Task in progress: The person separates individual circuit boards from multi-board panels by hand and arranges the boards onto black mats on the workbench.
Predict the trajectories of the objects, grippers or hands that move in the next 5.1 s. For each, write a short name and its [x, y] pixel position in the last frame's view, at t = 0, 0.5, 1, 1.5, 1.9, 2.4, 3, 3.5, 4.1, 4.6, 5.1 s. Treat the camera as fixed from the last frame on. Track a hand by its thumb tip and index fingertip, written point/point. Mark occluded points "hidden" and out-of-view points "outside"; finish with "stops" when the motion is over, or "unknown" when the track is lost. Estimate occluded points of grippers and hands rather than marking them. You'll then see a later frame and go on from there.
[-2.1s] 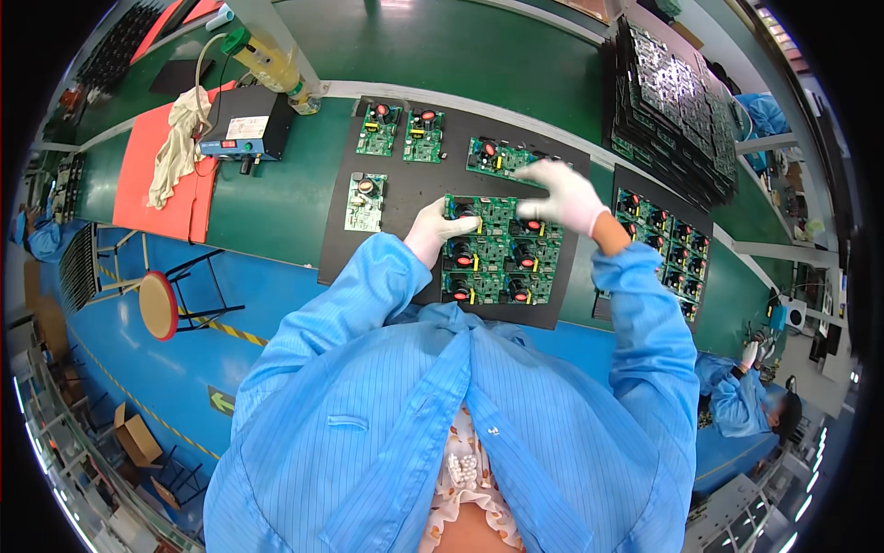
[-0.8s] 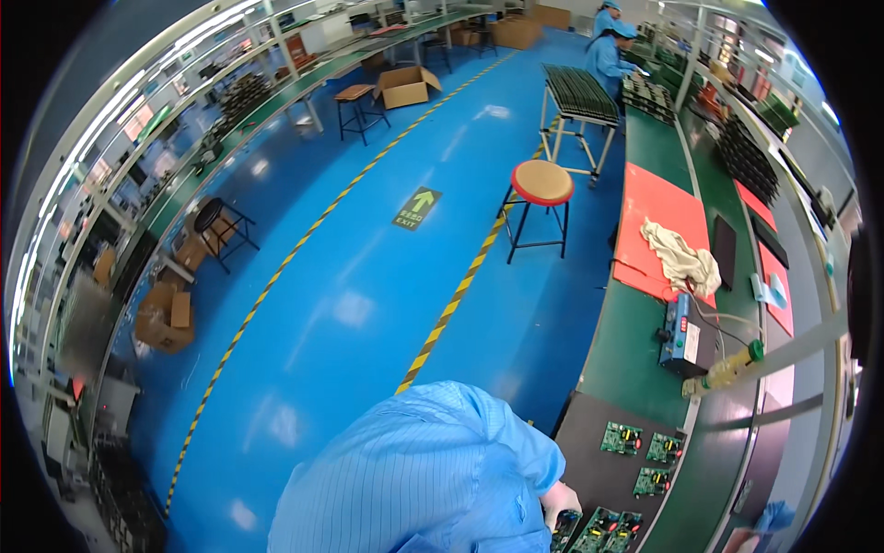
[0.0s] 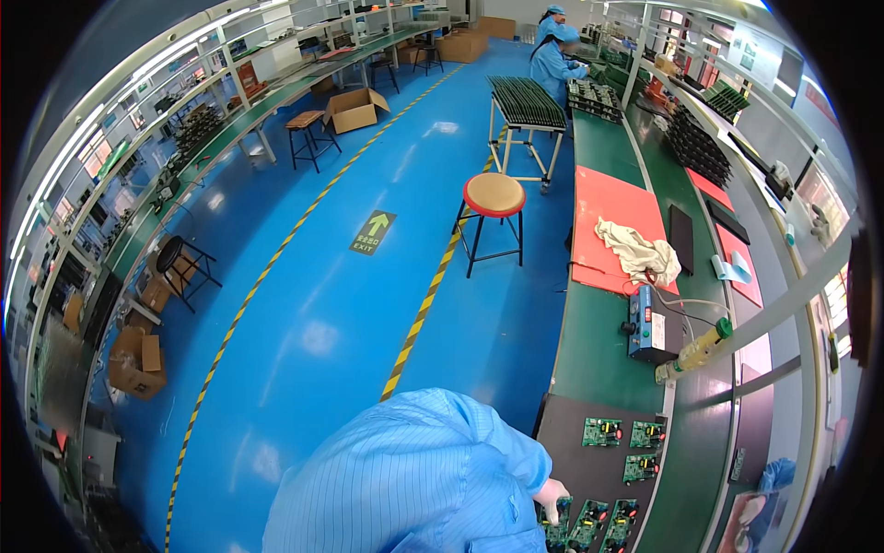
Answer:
small green circuit board: hidden hidden hidden hidden hidden [529, 478] [563, 483] [578, 474] [566, 440] [551, 428] [555, 434]
small green circuit board: hidden hidden hidden hidden hidden [526, 527] [548, 527] [562, 515] [594, 476] [589, 469] [589, 469]
left hand: [547, 527]/[561, 514] [557, 519]/[562, 507] [533, 524]/[550, 511] [536, 525]/[560, 507] [534, 526]/[573, 498] [523, 467]/[541, 451] [556, 481]/[572, 470] [570, 477]/[584, 471] [563, 436]/[586, 436] [550, 432]/[570, 446] [549, 441]/[568, 453]
right hand: [551, 474]/[565, 467] [550, 488]/[562, 480] [541, 520]/[552, 514] [568, 518]/[578, 509] [585, 486]/[594, 473] outside [539, 536]/[572, 537] [537, 522]/[562, 509] [604, 471]/[605, 482] [607, 478]/[612, 489] [617, 488]/[621, 489]

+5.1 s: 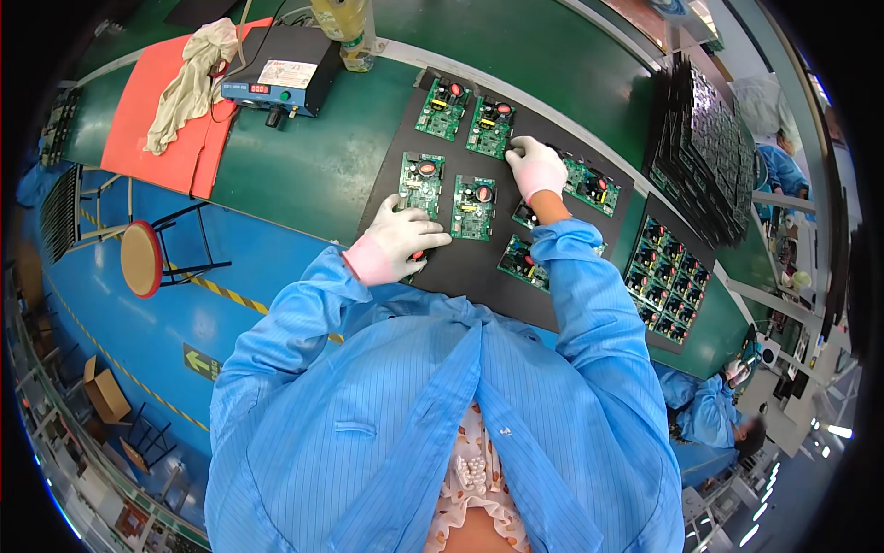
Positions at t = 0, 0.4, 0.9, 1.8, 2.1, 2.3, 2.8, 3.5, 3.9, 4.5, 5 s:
small green circuit board: [490, 127] [491, 129] [507, 122] [536, 191] [528, 177] [525, 170] [519, 164] [492, 125] stops
small green circuit board: [412, 263] hidden hidden hidden hidden [429, 254] stops
small green circuit board: [553, 166] [553, 166] [553, 166] [553, 166] [553, 166] [553, 166] [553, 166] [553, 166] [553, 166] [549, 164] [575, 174]
small green circuit board: [595, 188] [595, 188] [595, 188] [595, 188] [595, 188] [595, 188] [595, 188] hidden hidden [593, 187] [611, 202]
left hand: [420, 259]/[442, 237] [426, 264]/[450, 248] [460, 197]/[461, 169] [489, 225]/[491, 212] [483, 208]/[486, 191] [485, 194]/[488, 179] [485, 192]/[488, 180] [448, 218]/[445, 193] [417, 197]/[413, 174] [517, 173]/[519, 140] [570, 173]/[557, 147]
right hand: [513, 154]/[516, 146] [502, 126]/[503, 106] [531, 129]/[547, 117] [548, 202]/[572, 195] [542, 176]/[568, 172] [538, 163]/[562, 159] [534, 162]/[555, 153] [502, 117]/[503, 100] [517, 124]/[515, 112] [599, 193]/[606, 176] [603, 215]/[613, 203]

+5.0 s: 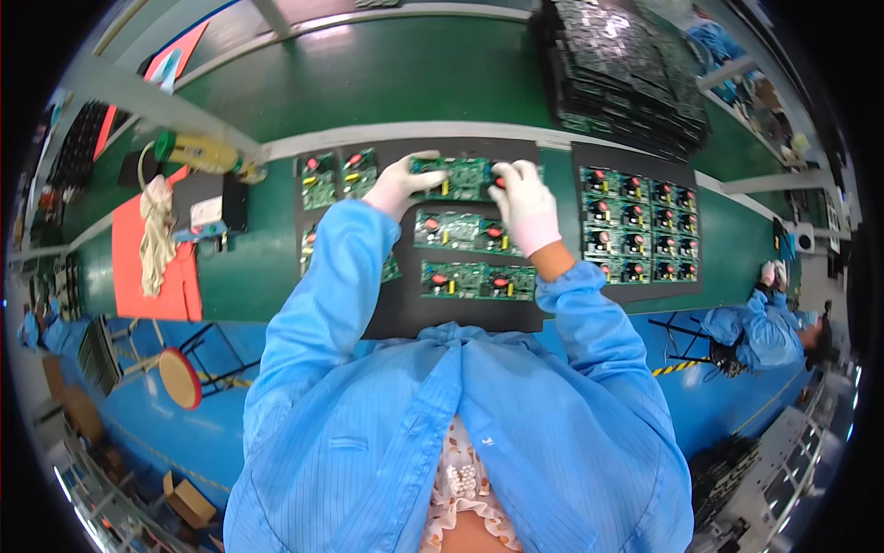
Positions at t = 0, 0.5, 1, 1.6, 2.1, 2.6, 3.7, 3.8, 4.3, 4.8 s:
small green circuit board: [435, 177] [421, 230] [439, 252] [404, 180] [400, 178] [388, 167] stops
small green circuit board: [488, 180] [504, 255] [512, 288] [477, 171] [445, 167] [440, 164] stops
small green circuit board: [443, 229] [443, 229] [443, 229] [443, 229] [443, 229] [430, 232] [456, 271] [454, 278] [478, 214] [494, 158]
small green circuit board: [497, 238] [497, 238] [497, 238] [497, 238] [497, 238] [480, 235] [512, 284] [511, 300] [552, 239] [521, 171]
left hand: [439, 176]/[428, 157] [403, 261]/[410, 205] [418, 279]/[417, 217] [395, 180]/[397, 142] [395, 166]/[406, 144] [423, 240]/[408, 211] [464, 294]/[457, 261] [460, 300]/[456, 265] [439, 189]/[448, 185] [489, 155]/[488, 128]
right hand: [494, 195]/[496, 177] [497, 291]/[504, 257] [509, 329]/[513, 284] [464, 159]/[466, 151] [449, 157]/[458, 143] [490, 239]/[485, 220] [528, 320]/[520, 285] [530, 335]/[519, 299] [560, 241]/[544, 211] [515, 156]/[533, 144]

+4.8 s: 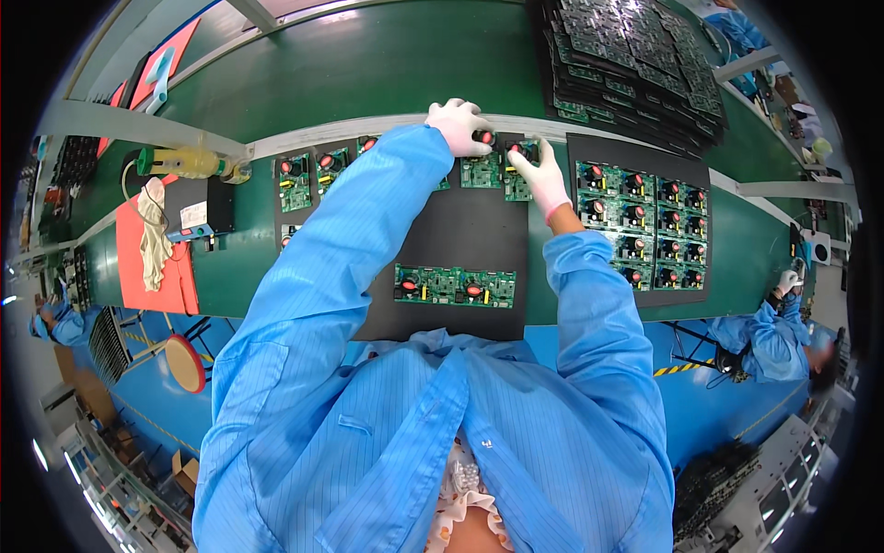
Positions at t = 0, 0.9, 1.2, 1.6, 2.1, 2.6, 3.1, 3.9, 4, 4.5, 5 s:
small green circuit board: [421, 166] [417, 168] [401, 171] stops
small green circuit board: [481, 160] [417, 177] [417, 177] [417, 177] [427, 174] [440, 169] stops
small green circuit board: [521, 170] [512, 168] [495, 169] [486, 168] stops
small green circuit board: [424, 285] [424, 285] [424, 285] [424, 285] [424, 285] [423, 284] [432, 280] [423, 282] [421, 282] [398, 289] [395, 247]
small green circuit board: [485, 289] [485, 289] [485, 289] [485, 289] [485, 289] [473, 287] [478, 283] [471, 298] [471, 305] [461, 348] [465, 243]
left hand: [485, 152]/[488, 122] [407, 184]/[410, 141] [336, 202]/[328, 149] [340, 201]/[338, 144] [363, 199]/[377, 141] [359, 256]/[359, 232] [429, 283]/[424, 259] [431, 310]/[427, 270] [434, 313]/[429, 265] [384, 270]/[397, 249] [405, 256]/[403, 208]
right hand: [512, 155]/[537, 142] [504, 164]/[530, 139] [483, 164]/[509, 142] [480, 170]/[506, 133] [455, 193]/[452, 141] [471, 292]/[458, 268] [477, 287]/[472, 266] [477, 318]/[474, 271] [480, 324]/[474, 277] [472, 365]/[446, 333] [457, 233]/[475, 201]

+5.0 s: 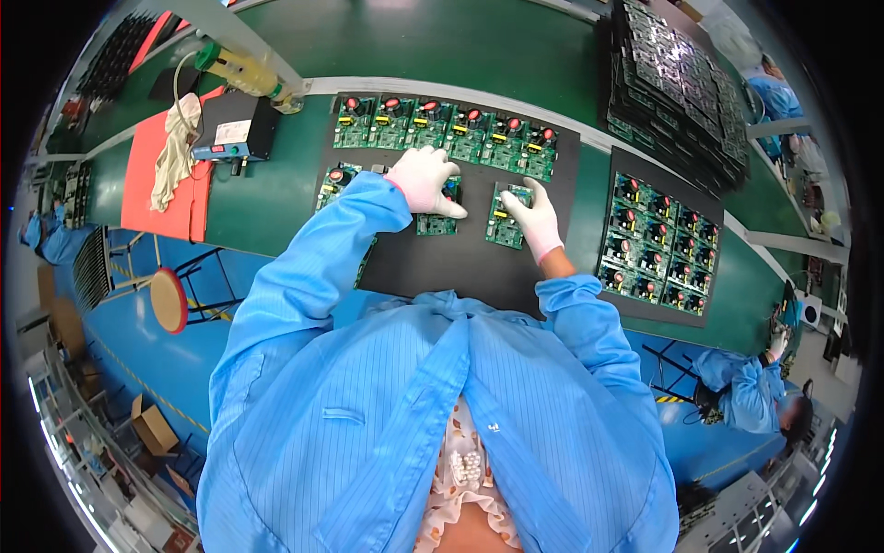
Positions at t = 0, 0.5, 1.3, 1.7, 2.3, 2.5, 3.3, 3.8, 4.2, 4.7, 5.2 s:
small green circuit board: [350, 251] [350, 251] [350, 251] [354, 250] [399, 256] [521, 245] [516, 216] stops
small green circuit board: [439, 206] [456, 217] [427, 196] stops
small green circuit board: [510, 216] [513, 207] [513, 207] [491, 212] [466, 206] stops
two-board green circuit strip: [645, 196] [645, 196] [645, 196] [645, 196] [645, 196] [645, 196] [645, 196] [628, 194] [627, 192] [634, 193] [639, 180]
two-board green circuit strip: [641, 227] [641, 227] [641, 227] [641, 227] [641, 227] [641, 227] [641, 227] [623, 227] [618, 223] [618, 237] [647, 236]
two-board green circuit strip: [635, 256] [635, 256] [635, 256] [635, 256] [635, 256] [635, 256] [635, 256] [618, 257] [612, 254] [613, 268] [644, 263]
small green circuit board: [615, 279] [615, 279] [615, 279] [615, 279] [615, 279] [615, 279] [615, 279] [596, 279] [593, 273] [595, 283] [622, 280]
left hand: [449, 215]/[453, 171] [452, 231]/[469, 179] [352, 204]/[347, 157] [367, 272]/[350, 226] [405, 274]/[392, 240] [511, 264]/[515, 232] [577, 287]/[582, 256] [601, 217]/[591, 203] [599, 209]/[591, 197] [615, 218]/[599, 203] [631, 231]/[616, 217]
right hand: [501, 206]/[521, 182] [459, 230]/[449, 207] [452, 190]/[453, 164] [507, 212]/[505, 189] [528, 248]/[527, 229] [547, 262]/[548, 245] [639, 281]/[645, 271] [646, 200]/[645, 197] [642, 194]/[642, 194] [648, 206]/[648, 202] [651, 187]/[651, 180]

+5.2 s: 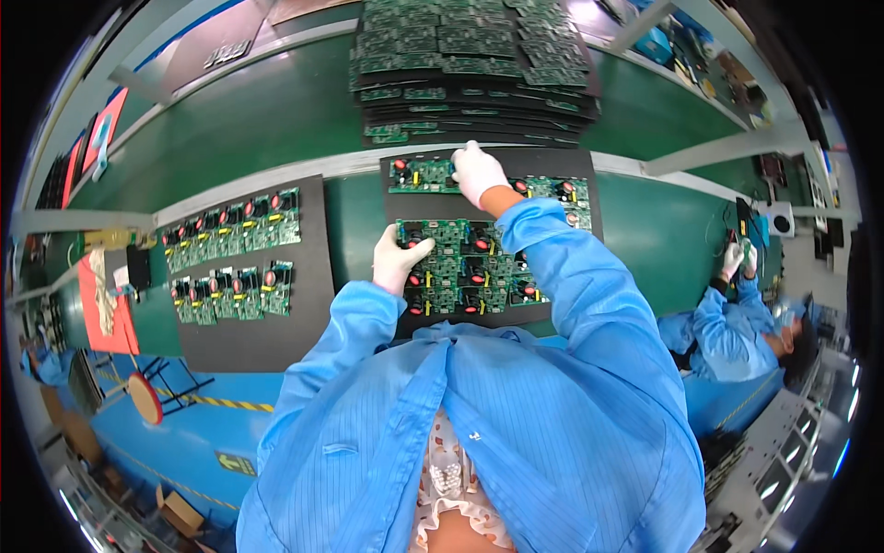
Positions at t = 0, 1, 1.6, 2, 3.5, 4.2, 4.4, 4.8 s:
two-board green circuit strip: [453, 238] [446, 238] [442, 215] stops
two-board green circuit strip: [457, 271] [448, 273] [458, 284] [444, 264] [431, 266] [414, 310] stops
small green circuit board: [431, 300] [429, 308] [433, 315] [432, 300] [419, 304] [387, 323] [375, 350] [287, 348]
small green circuit board: [488, 299] [479, 302] [483, 312] [478, 300] [466, 321] [431, 331] [423, 359] [347, 322]
left hand: [426, 243]/[412, 232] [425, 275]/[416, 258] [435, 291]/[424, 275] [432, 266]/[416, 247] [414, 330]/[414, 298] [396, 352]/[379, 317] [380, 377]/[368, 340] [273, 363]/[271, 334]
right hand: [460, 175]/[460, 166] [475, 248]/[470, 236] [468, 224]/[462, 209] [477, 274]/[470, 262] [480, 269]/[473, 258] [446, 351]/[436, 313] [443, 382]/[428, 344] [340, 326]/[340, 300]

